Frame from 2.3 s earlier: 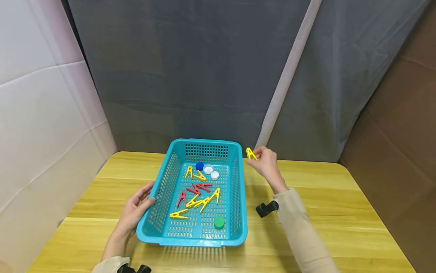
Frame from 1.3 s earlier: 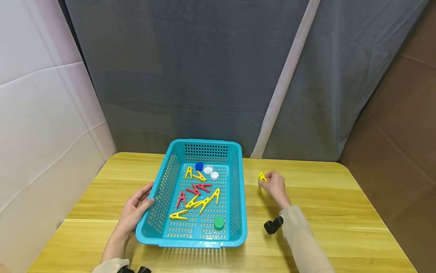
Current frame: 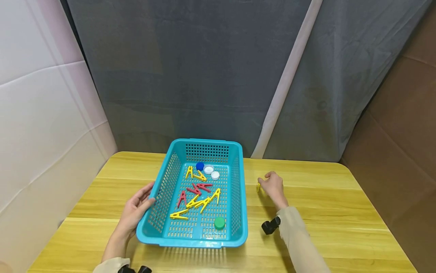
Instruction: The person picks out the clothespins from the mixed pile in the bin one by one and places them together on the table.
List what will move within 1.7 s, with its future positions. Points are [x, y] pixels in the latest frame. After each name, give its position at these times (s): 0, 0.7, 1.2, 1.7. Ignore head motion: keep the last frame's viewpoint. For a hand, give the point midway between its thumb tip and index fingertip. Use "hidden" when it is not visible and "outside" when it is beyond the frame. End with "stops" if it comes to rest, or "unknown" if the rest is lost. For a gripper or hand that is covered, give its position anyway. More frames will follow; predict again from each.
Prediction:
right hand: [252, 178] [241, 153] [220, 146] [201, 151]

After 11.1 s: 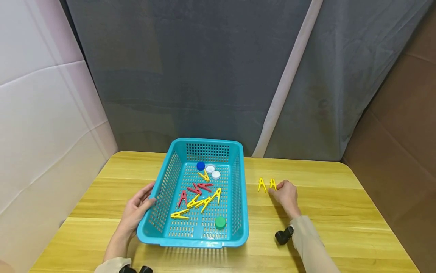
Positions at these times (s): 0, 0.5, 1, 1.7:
right hand: [263, 188] [261, 170] [242, 152] [214, 148]

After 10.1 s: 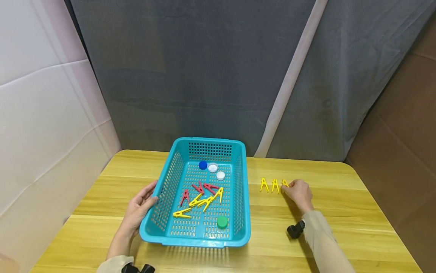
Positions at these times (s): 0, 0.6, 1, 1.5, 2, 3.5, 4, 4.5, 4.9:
red clothespin: [211, 187] [211, 187] [211, 187] [211, 187] [211, 187] [211, 187] [207, 186] [207, 185] [205, 180]
right hand: [275, 189] [276, 184] [266, 168] [244, 157] [222, 152] [202, 181] [203, 189] [204, 189] [200, 183]

